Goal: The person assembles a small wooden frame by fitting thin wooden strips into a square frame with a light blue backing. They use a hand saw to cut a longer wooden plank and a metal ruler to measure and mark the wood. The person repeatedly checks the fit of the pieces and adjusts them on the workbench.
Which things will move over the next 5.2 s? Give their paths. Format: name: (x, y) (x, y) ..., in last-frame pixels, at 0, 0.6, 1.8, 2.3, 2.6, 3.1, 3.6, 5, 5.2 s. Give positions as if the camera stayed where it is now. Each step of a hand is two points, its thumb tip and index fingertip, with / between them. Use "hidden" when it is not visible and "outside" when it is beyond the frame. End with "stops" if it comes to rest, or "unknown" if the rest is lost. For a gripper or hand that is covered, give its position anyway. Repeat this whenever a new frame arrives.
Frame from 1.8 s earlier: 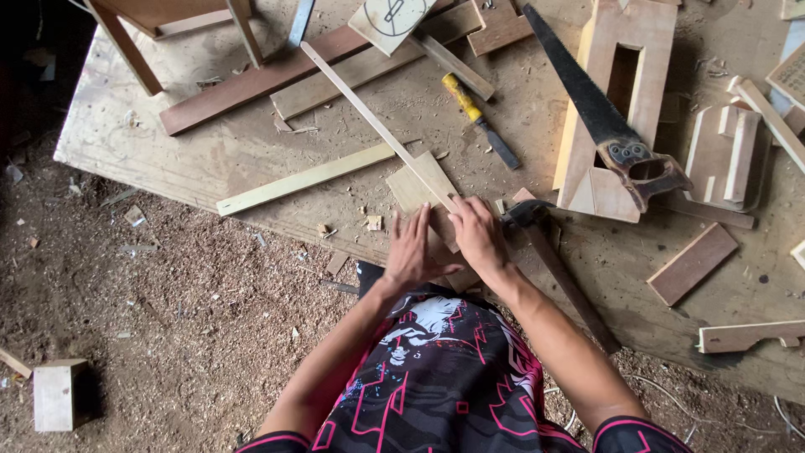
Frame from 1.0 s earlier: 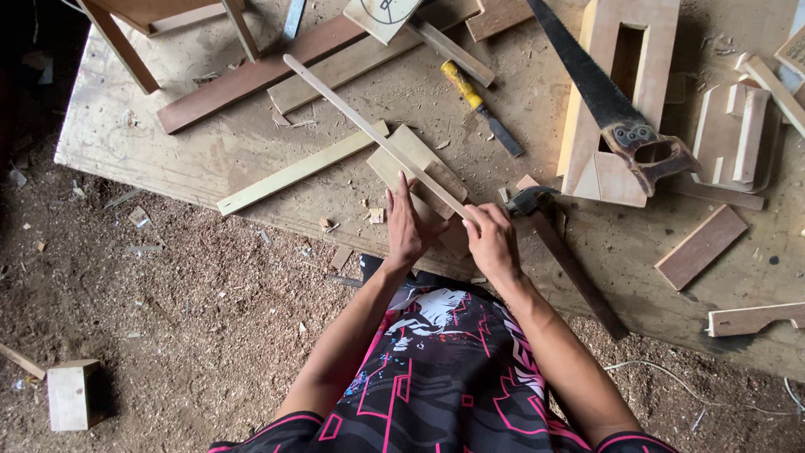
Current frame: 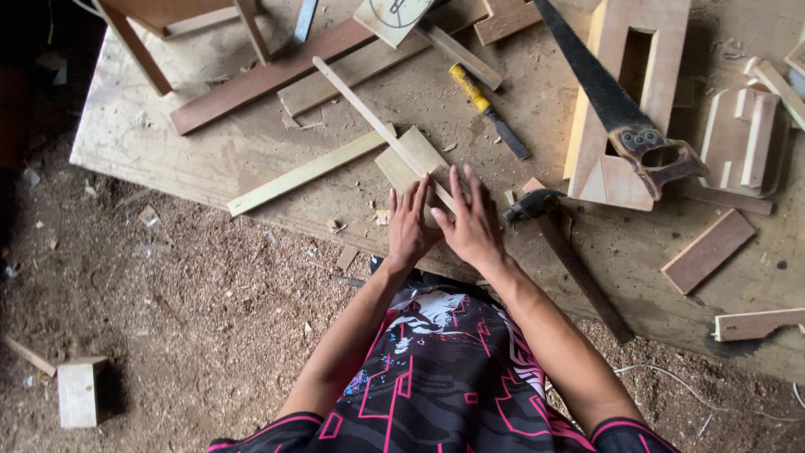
long thin wooden strip: (392, 141) (388, 98) outside (503, 128) (470, 118) (594, 191) (704, 276) outside outside
plywood board with a block attached: (425, 184) (429, 190) (418, 165) (448, 179) (427, 181) (515, 218) (615, 249) outside outside
left hand: (449, 223)/(425, 174) (353, 180)/(334, 155) (402, 182)/(415, 160) (441, 182)/(451, 157) (423, 136)/(440, 152) (517, 188)/(524, 187) (607, 246)/(594, 258) outside outside
right hand: (435, 210)/(457, 168) (443, 196)/(450, 155) (433, 188)/(460, 147) (466, 182)/(494, 166) (473, 254)/(471, 189) (530, 225)/(563, 246) (668, 291)/(676, 299) outside outside

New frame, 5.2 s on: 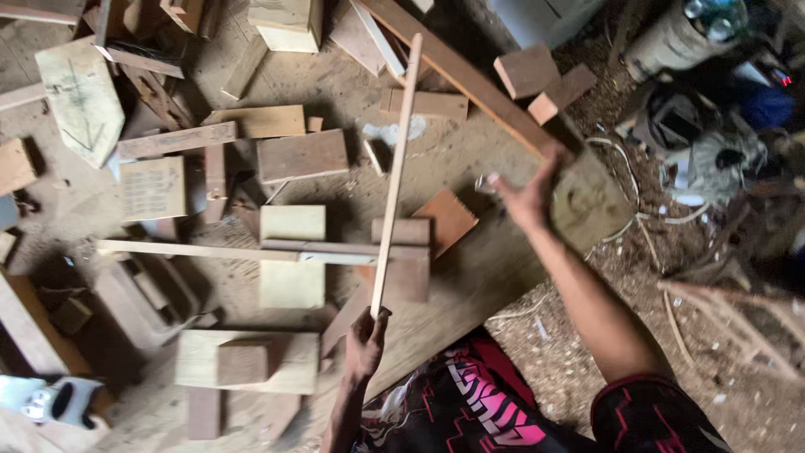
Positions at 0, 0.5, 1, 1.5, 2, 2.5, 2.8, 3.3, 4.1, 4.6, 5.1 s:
long thin wooden strip: (398, 174) (487, 110) (382, 119) (269, 222) (156, 349) (33, 445) outside outside outside outside outside
thick brown wooden block: (526, 70) (526, 70) (459, 167) (378, 274) (228, 409) outside outside outside outside outside outside
left hand: (383, 312)/(386, 317) (467, 229)/(462, 242) (436, 210)/(443, 222) (377, 301)/(363, 291) outside/(261, 445) outside outside outside outside outside outside
right hand: (492, 177)/(558, 147) (518, 118)/(590, 87) (490, 192)/(471, 150) (381, 267)/(371, 255) (236, 386)/(239, 364) outside outside outside outside outside outside

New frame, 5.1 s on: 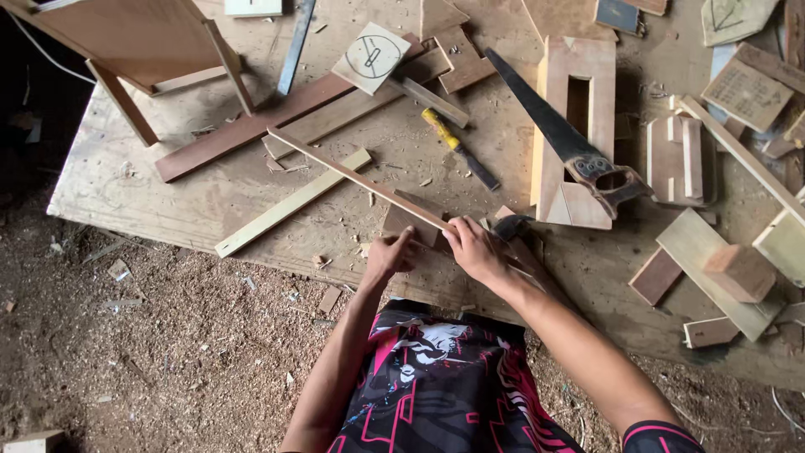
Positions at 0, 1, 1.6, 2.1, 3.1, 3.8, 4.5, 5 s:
long thin wooden strip: (384, 193) (378, 215) (379, 217) (376, 213) (378, 222) (376, 221) (390, 219) (410, 237)
thick brown wooden block: (413, 220) (418, 227) (415, 230) (416, 227) (422, 244) (420, 239) stops
left hand: (408, 228)/(410, 244) (403, 238)/(401, 224) (401, 236)/(399, 226) (396, 241)/(395, 228) (398, 222)/(407, 224) (398, 228)/(402, 226) (394, 217)/(339, 213) (341, 230)/(334, 231)
right hand: (446, 232)/(450, 226) (419, 258)/(431, 216) (426, 260)/(416, 216) (421, 260)/(418, 213) (432, 267)/(426, 216) (439, 244)/(449, 203) (464, 252)/(465, 242) (502, 284)/(504, 271)

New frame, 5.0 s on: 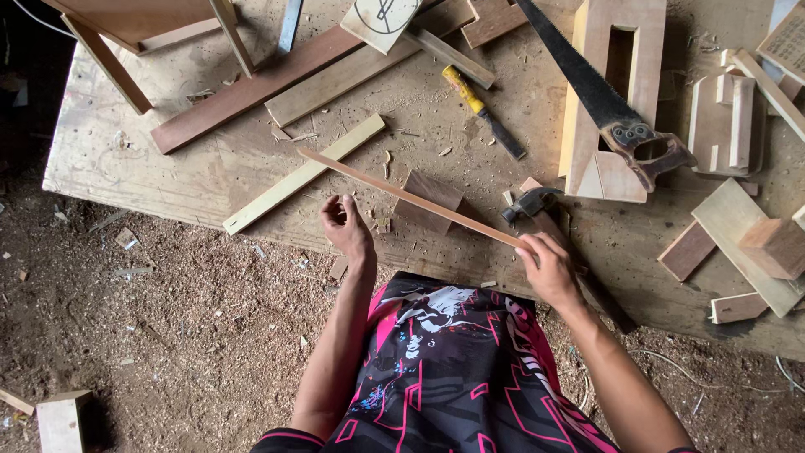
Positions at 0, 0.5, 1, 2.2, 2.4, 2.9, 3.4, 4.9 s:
long thin wooden strip: (421, 203) (444, 211) (446, 211) (449, 209) (465, 213) (543, 178) (568, 175) (574, 186)
thick brown wooden block: (428, 203) (428, 203) (428, 203) (428, 203) (433, 200) (468, 177) (505, 166) (505, 166)
small pale wood scrap: hidden hidden hidden hidden hidden hidden (681, 65) (705, 95)
left hand: (348, 197)/(340, 197) (378, 187)/(377, 185) (393, 188)/(396, 191) (417, 210)/(392, 189) (434, 238)/(400, 184) (464, 209)/(431, 171) (471, 187)/(446, 169) (470, 193)/(437, 182)
right hand: (518, 251)/(521, 238) (542, 263)/(545, 249) (543, 262)/(545, 249) (505, 240)/(510, 223) (508, 230)/(511, 217) (575, 210)/(580, 197) (606, 216)/(611, 201) (692, 115)/(724, 89)

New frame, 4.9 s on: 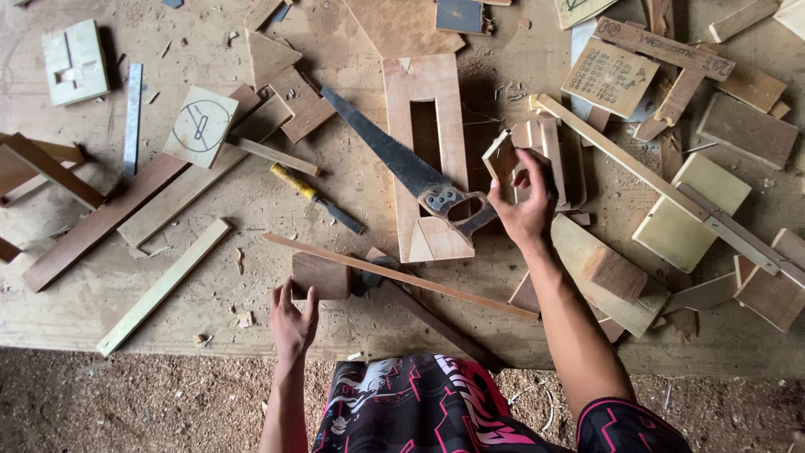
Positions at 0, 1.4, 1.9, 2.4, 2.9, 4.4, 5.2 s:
small pale wood scrap: (502, 161) (313, 278) (382, 235) (485, 186) (478, 150) stops
small square wood piece with one blue face: hidden hidden hidden hidden outside outside (337, 150)
left hand: (315, 288)/(290, 277) (299, 305)/(293, 289) (297, 292)/(289, 280) (338, 264)/(344, 273) (379, 273)/(376, 288) outside (348, 164)/(375, 170)
right hand: (496, 182)/(518, 153) (327, 296)/(320, 273) (390, 254)/(396, 232) (494, 201)/(501, 198) (491, 207)/(485, 201) (405, 31)/(403, 34) (353, 181)/(353, 132)

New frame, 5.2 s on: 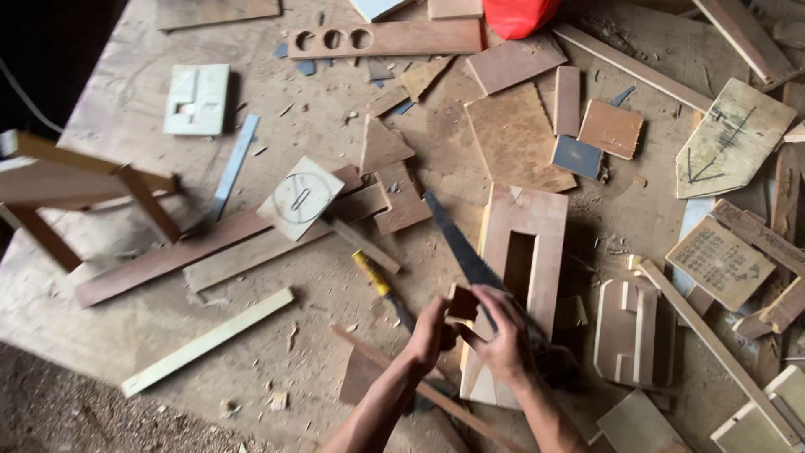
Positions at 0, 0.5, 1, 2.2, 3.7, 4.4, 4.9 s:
long thin wooden strip: (421, 388) (421, 388) (421, 388) (445, 412) (462, 337) (561, 396) (651, 424)
thick brown wooden block: (364, 377) (364, 377) (364, 377) (356, 389) (424, 432) outside outside
small square wood piece with one blue face: (463, 303) (366, 432) (334, 416) (327, 421) (415, 447) outside outside
left hand: (447, 299)/(469, 310) (354, 396)/(373, 415) (261, 428)/(284, 414) (342, 434)/(334, 374) outside/(408, 401) outside outside
right hand: (459, 327)/(478, 286) (379, 446)/(386, 405) (353, 416)/(365, 383) (406, 422)/(409, 407) (420, 435)/(461, 414) outside outside

